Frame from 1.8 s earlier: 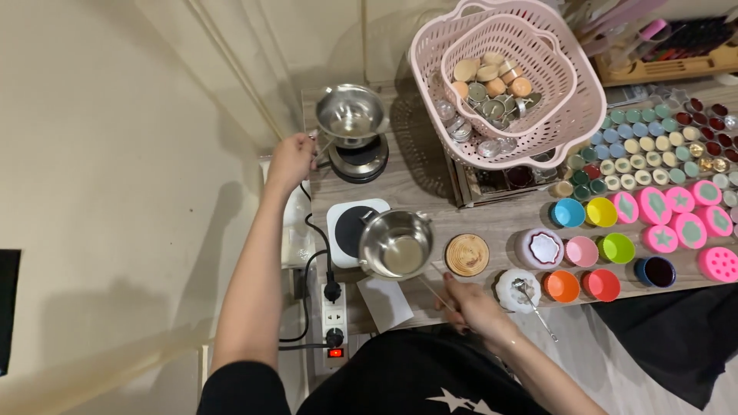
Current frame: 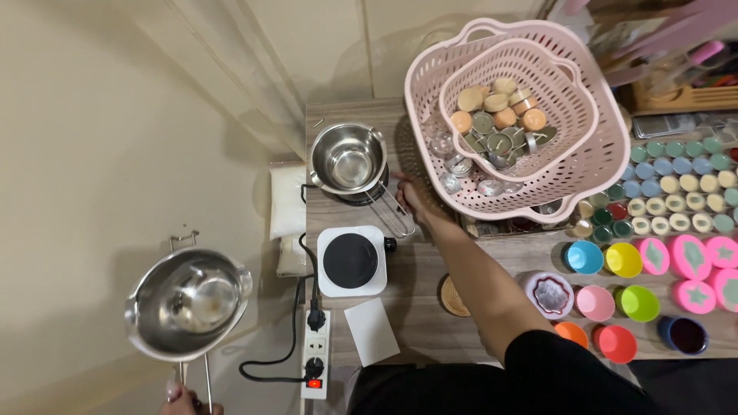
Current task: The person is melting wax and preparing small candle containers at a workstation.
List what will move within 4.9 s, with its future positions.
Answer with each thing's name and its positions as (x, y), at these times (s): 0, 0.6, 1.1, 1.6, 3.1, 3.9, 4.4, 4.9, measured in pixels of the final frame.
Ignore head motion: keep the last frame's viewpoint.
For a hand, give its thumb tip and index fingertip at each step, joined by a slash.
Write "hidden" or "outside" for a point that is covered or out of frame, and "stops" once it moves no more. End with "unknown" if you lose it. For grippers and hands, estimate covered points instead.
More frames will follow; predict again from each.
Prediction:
steel melting pot with long wire handle: hidden (223, 296) (209, 313) (212, 307) (365, 259) (385, 239) stops
right hand: (401, 185)/(390, 173) (400, 188)/(390, 173) (400, 183)/(393, 175) (408, 228)/(402, 241) (467, 315)/(457, 321) (635, 343)/(618, 365) (576, 368)/(582, 354) (570, 352)/(564, 359)

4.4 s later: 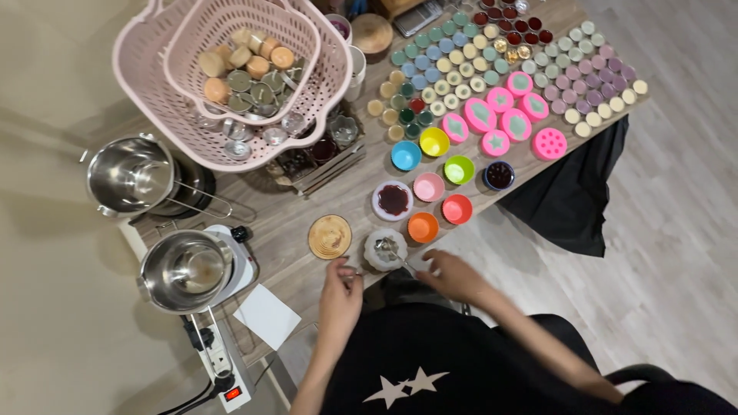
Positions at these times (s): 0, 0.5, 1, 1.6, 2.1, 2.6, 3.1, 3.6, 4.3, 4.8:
silver metal spoon: (400, 259) (400, 263) (404, 254) (404, 254) (404, 254) (393, 253) (395, 255) (395, 257) (407, 246) (413, 234)
peach wax tealight: (216, 89) (216, 89) (216, 89) (216, 89) (216, 89) (216, 89) (216, 89) (216, 89) (190, 78) (201, 66)
left hand: (355, 275)/(338, 258) (372, 267)/(354, 249) (371, 258)/(352, 246) (359, 259)/(341, 251) (355, 253)/(347, 248) (354, 253)/(350, 251) (357, 253)/(356, 249) (357, 253)/(364, 248) (221, 95)/(209, 77) (213, 87)/(186, 49)
right hand: (420, 275)/(428, 260) (422, 262)/(427, 270) (464, 209)/(471, 213) (470, 205)/(468, 207) (426, 241)/(434, 250) (391, 273)/(390, 276) (396, 269)/(394, 272) (398, 270)/(396, 264) (423, 258)/(417, 263) (430, 251)/(423, 254)

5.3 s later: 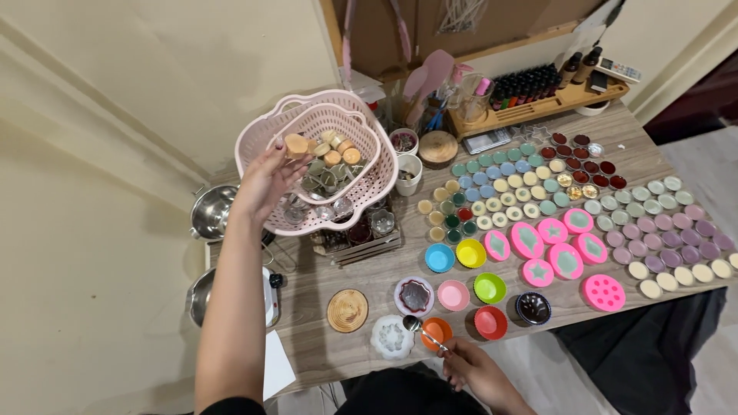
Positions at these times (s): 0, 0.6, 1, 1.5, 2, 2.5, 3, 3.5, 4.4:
silver metal spoon: (426, 334) (399, 342) (328, 344) (295, 348) (281, 328) (240, 325) (227, 329) (232, 331) (225, 334)
peach wax tealight: (296, 144) (209, 293) (214, 324) (211, 327) (213, 329) (220, 329) (213, 323) (214, 323) (198, 336)
left hand: (282, 147)/(295, 147) (195, 294)/(210, 274) (198, 321)/(220, 309) (199, 325)/(218, 314) (199, 327)/(224, 320) (207, 330)/(218, 322) (206, 326)/(220, 313) (211, 324)/(219, 312) (198, 336)/(205, 323)
right hand: (448, 354)/(443, 360) (420, 360)/(417, 365) (345, 361)/(342, 368) (307, 370)/(304, 374) (293, 339)/(288, 354) (246, 340)/(246, 334) (233, 341)/(233, 336) (238, 341)/(239, 336) (232, 345)/(234, 340)

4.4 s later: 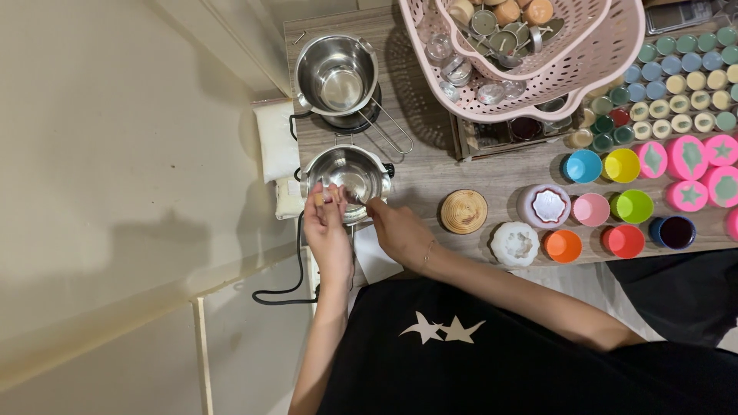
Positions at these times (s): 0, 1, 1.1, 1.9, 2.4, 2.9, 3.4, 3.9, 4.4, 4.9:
silver metal spoon: (354, 199) (367, 190) (373, 188) (443, 156) (525, 18) (528, 63) stops
peach wax tealight: (324, 197) (333, 187) (330, 188) (320, 182) (290, 171) (296, 175) (303, 180) (352, 168) (347, 184) (331, 200)
small gold spoon: hidden hidden hidden hidden hidden hidden hidden hidden outside (385, 214)
left hand: (330, 197)/(324, 183) (325, 190)/(321, 175) (326, 190)/(322, 175) (311, 184)/(315, 168) (272, 166)/(298, 161) unknown
right hand: (373, 215)/(368, 208) (394, 209)/(386, 195) (400, 208)/(393, 194) (486, 185)/(474, 176) (556, 37)/(561, 25) (694, 79)/(694, 73) (619, 63)/(626, 34) (588, 42)/(595, 15) outside (424, 227)/(413, 215)

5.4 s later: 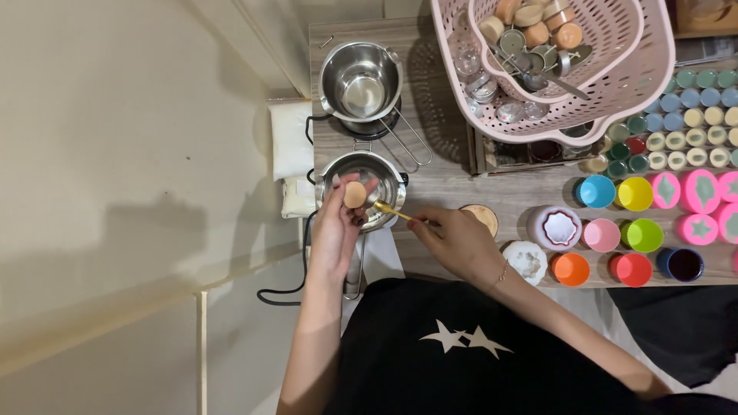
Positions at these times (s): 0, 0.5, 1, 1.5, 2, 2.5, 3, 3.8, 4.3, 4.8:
small gold spoon: (395, 212) (388, 222) (383, 227) (375, 229) (375, 228) (375, 226) (380, 213) (366, 224) (363, 220) (362, 219)
left hand: (337, 185)/(356, 177) (343, 183)/(374, 187) (339, 186)/(370, 195) (336, 191)/(359, 202) (334, 188)/(357, 203) (340, 181)/(361, 208) (329, 187)/(353, 186) (318, 184)/(350, 196) (323, 178)/(350, 201) (316, 178)/(347, 193)
right hand: (410, 223)/(412, 221) (403, 230)/(405, 232) (402, 235)/(401, 237) (391, 235)/(394, 246) (389, 234)/(395, 247) (389, 232)/(391, 245) (393, 220)/(393, 235) (379, 233)/(383, 229) (388, 241)/(383, 229) (377, 234)/(380, 229)

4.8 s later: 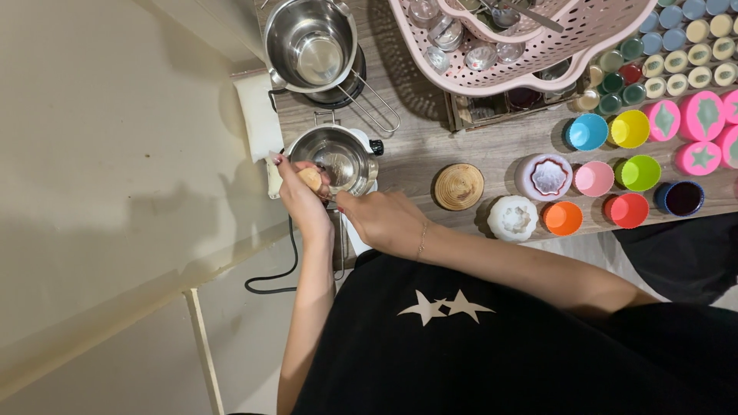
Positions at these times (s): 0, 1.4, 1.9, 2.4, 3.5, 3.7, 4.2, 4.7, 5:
small gold spoon: (330, 197) (334, 201) (336, 195) (336, 178) (329, 188) (330, 195) (333, 190) stops
left hand: (276, 159)/(314, 171) (282, 156)/(314, 176) (295, 150)/(320, 178) (285, 153)/(322, 169) (275, 160)/(314, 172) (275, 160)/(315, 176) (284, 154)/(320, 178) (292, 145)/(317, 181) (285, 152)/(317, 178)
right hand: (347, 211)/(351, 206) (366, 212)/(351, 200) (377, 211)/(351, 193) (353, 187)/(354, 186) (349, 201)/(352, 195) (352, 206)/(353, 201) (369, 207)/(352, 193) (363, 205)/(354, 194) (353, 204)/(352, 199)

